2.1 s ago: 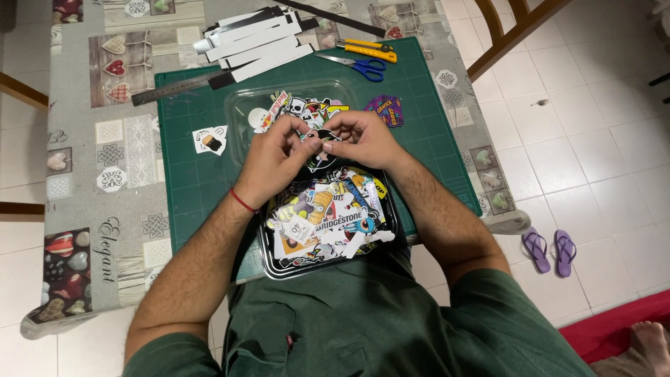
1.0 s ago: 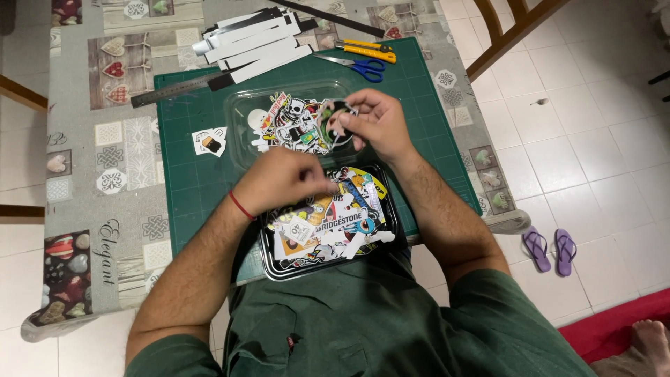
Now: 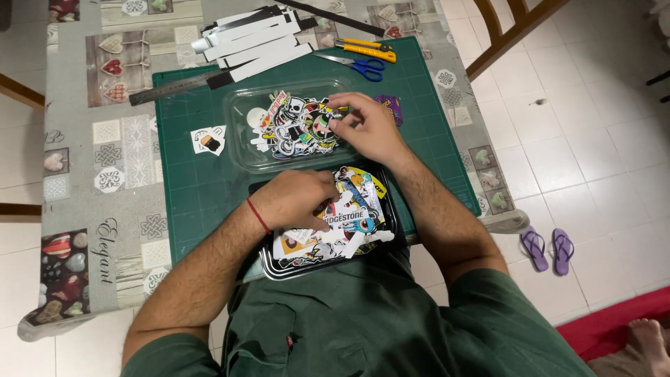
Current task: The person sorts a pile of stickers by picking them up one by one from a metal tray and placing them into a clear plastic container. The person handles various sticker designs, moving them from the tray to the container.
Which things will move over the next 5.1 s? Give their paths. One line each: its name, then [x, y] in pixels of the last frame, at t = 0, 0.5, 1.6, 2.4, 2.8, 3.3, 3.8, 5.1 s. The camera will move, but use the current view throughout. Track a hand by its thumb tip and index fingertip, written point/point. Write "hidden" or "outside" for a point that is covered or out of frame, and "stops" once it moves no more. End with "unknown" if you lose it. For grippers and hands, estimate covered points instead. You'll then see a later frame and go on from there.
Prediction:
yellow Homer Simpson sticker: hidden hidden hidden [331, 146] [324, 143] [314, 132] [281, 108] [299, 124]
red heart-shaped mask sticker: hidden hidden hidden [338, 150] [330, 146] [325, 140] [326, 135] [325, 134]
white Bridgestone sticker: [343, 217] [345, 210] hidden [317, 167] [312, 168] [307, 157] [284, 135] hidden
white Bridgestone sticker: hidden hidden hidden [329, 181] [322, 177] [321, 170] [325, 165] [325, 164]
left hand: [325, 231]/[329, 203] [330, 211]/[325, 207] [335, 186]/[341, 183] [300, 134]/[312, 130] [310, 140]/[307, 126] [296, 127]/[296, 121] [266, 108]/[261, 102] [275, 110]/[268, 102]
right hand: [334, 124]/[330, 106] [332, 130]/[327, 120] [337, 160]/[318, 171] [340, 142]/[332, 122] [332, 142]/[326, 125] [329, 141]/[325, 129] [332, 137]/[328, 124] [331, 136]/[328, 123]

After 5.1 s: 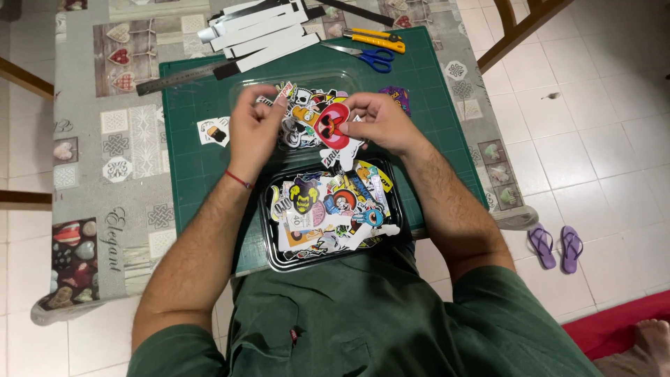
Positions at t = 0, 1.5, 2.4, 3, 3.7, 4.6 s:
red heart-shaped mask sticker: [332, 126] [273, 107] stops
white Bridgestone sticker: [332, 156] [332, 116] hidden hidden hidden hidden
white-backed figure-shaped sticker: [350, 153] [336, 137] [332, 135] [327, 129] [319, 124] [291, 94]
left hand: [281, 101]/[275, 93] [320, 135]/[312, 112] [320, 128]/[315, 121] [318, 134]/[314, 110] [316, 130]/[309, 112] [281, 104]/[275, 82]
right hand: [338, 128]/[335, 114] [333, 126]/[336, 108] [332, 128]/[335, 111] [333, 126]/[333, 108] [333, 125]/[333, 108] [341, 111]/[339, 90]

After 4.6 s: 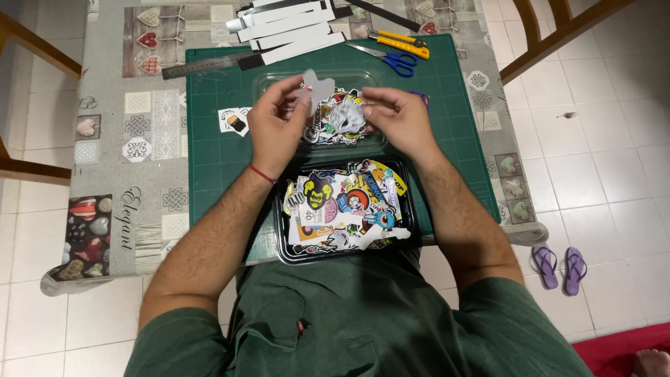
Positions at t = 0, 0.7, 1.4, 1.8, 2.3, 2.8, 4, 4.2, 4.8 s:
black and lime cartoon sticker: [317, 193] [317, 193] [321, 196] [340, 166] [347, 134] [366, 160] [340, 120] stops
white label printed 40: [312, 215] [312, 215] [314, 215] [324, 176] [327, 130] [335, 158] [351, 135] [354, 115] [353, 117]
Marlboro lettering sticker: [295, 198] [295, 198] [299, 198] hidden hidden hidden [356, 157] stops
purple heart sticker: [330, 210] [330, 210] [335, 192] [338, 182] [341, 153] [340, 181] stops
bunch of assorted stickers: hidden hidden hidden [328, 183] [338, 165] [337, 187] stops
left hand: [306, 99]/[302, 77] [302, 118]/[311, 113] [311, 121]/[321, 118] [318, 115]/[328, 111] [340, 148]/[340, 143] [337, 177]/[346, 171] [343, 184]/[348, 177] stops
right hand: [363, 112]/[363, 90] [353, 158]/[344, 148] [327, 210]/[312, 175] [342, 176]/[337, 159] [350, 146]/[350, 129] [375, 150]/[367, 128] [356, 126]/[359, 123] [361, 110]/[364, 102] [354, 149]/[349, 140]

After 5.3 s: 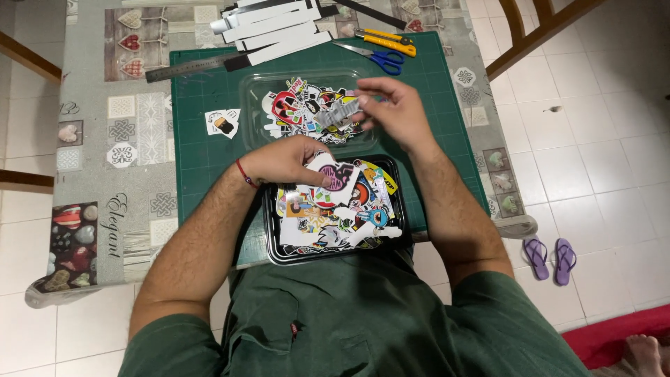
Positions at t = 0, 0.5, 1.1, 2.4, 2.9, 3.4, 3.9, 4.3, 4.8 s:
Marlboro lettering sticker: [340, 112] [331, 122] hidden hidden hidden hidden hidden hidden hidden
purple heart sticker: [331, 177] [333, 150] [346, 115] hidden hidden hidden hidden hidden hidden
rectangular Vans sticker: [344, 187] [339, 170] [340, 166] [330, 118] [328, 116] [328, 116] hidden hidden hidden
black and white portrait sticker: hidden hidden hidden [332, 172] [332, 153] [349, 90] [328, 110] stops
white sticker with black figure: hidden hidden [316, 150] [314, 145] [309, 134] [311, 137] [312, 136] [319, 135] [326, 141]
round red Santa Cruz sticker: hidden hidden hidden hidden [323, 159] [329, 160] [330, 164] [338, 167] [338, 169]
bunch of assorted stickers: [326, 187] [324, 176] [324, 175] [321, 168] [317, 154] [321, 155] [320, 159] [325, 164] [326, 166]
left hand: [333, 182]/[340, 172] [337, 156]/[332, 160] [334, 167]/[335, 159] [332, 157]/[331, 152] [328, 142]/[326, 134] [329, 149]/[325, 132] [328, 144]/[326, 139] [333, 139]/[330, 144] [333, 163]/[333, 142]
right hand: [359, 100]/[358, 84] [340, 147]/[339, 124] [358, 103]/[361, 87] [350, 120]/[345, 107] [343, 147]/[338, 124] [358, 106]/[362, 95] [336, 135]/[337, 118] [331, 140]/[329, 126] [336, 134]/[331, 124]

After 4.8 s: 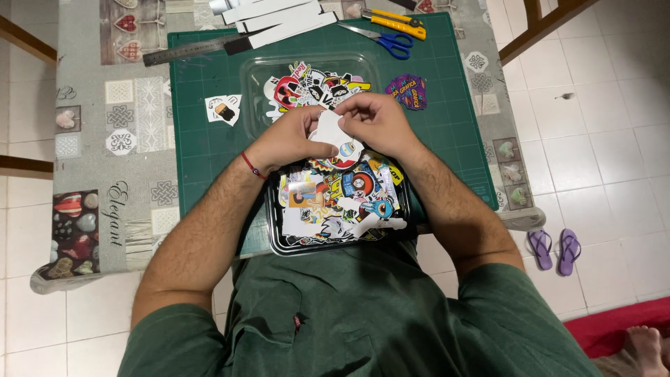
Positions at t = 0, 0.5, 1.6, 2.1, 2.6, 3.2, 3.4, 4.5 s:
white sticker with black figure: [331, 129] [349, 78] [343, 96] [335, 91] [335, 91] [335, 91] hidden hidden
small white sticker with blue logo: [347, 150] [345, 147] [343, 148] [342, 142] [344, 123] [360, 92] [346, 90] [342, 86]
round red Santa Cruz sticker: [343, 158] [340, 154] [339, 155] [338, 148] [336, 133] [336, 130] [336, 130] [330, 124]
pink lettering sticker: hidden [327, 120] [326, 122] [324, 114] [316, 107] [316, 105] [314, 104] [308, 98]
bunch of assorted stickers: [331, 155] [330, 147] [330, 148] [327, 142] [321, 130] [321, 127] [320, 127] [316, 122]
left hand: [337, 152]/[338, 129] [336, 152]/[343, 120] [335, 153]/[340, 124] [333, 149]/[337, 118] [329, 134]/[327, 114] [332, 133]/[331, 109] [331, 132]/[330, 110] [329, 122]/[325, 102]
right hand: [341, 122]/[336, 111] [367, 92]/[365, 83] [364, 96]/[365, 90] [354, 97]/[353, 85] [346, 121]/[348, 98] [366, 88]/[367, 71] [360, 90]/[361, 71] [347, 117]/[346, 117]

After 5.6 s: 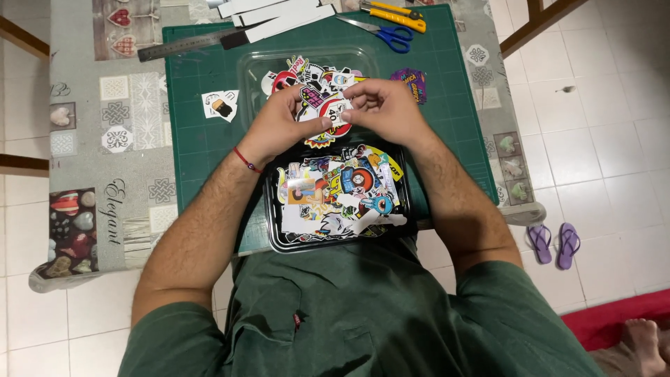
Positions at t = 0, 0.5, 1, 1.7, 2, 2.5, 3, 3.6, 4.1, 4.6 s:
white label printed 40: [335, 113] [337, 111] [354, 80] hidden hidden hidden hidden hidden hidden hidden
round red Santa Cruz sticker: [333, 120] [333, 119] [336, 115] [335, 107] [353, 84] [360, 73] [353, 81] [344, 92] [344, 92] hidden
pink lettering sticker: [311, 96] [311, 96] [311, 95] [311, 94] [324, 101] [320, 101] [319, 96] [340, 69] [346, 103] hidden
left hand: [334, 122]/[328, 103] [333, 119]/[328, 101] [334, 118]/[326, 104] [334, 116]/[326, 100] [336, 114]/[328, 98] [330, 108]/[322, 94] [330, 106]/[321, 96] [330, 105]/[322, 95] [328, 105]/[319, 95] [334, 117]/[324, 101]
right hand: [343, 116]/[342, 94] [347, 108]/[346, 98] [367, 80]/[371, 67] [339, 112]/[345, 90] [354, 91]/[357, 78] [372, 79]/[372, 59] [341, 112]/[342, 86] [355, 89]/[357, 74] [355, 87]/[356, 66] [340, 107]/[341, 90]

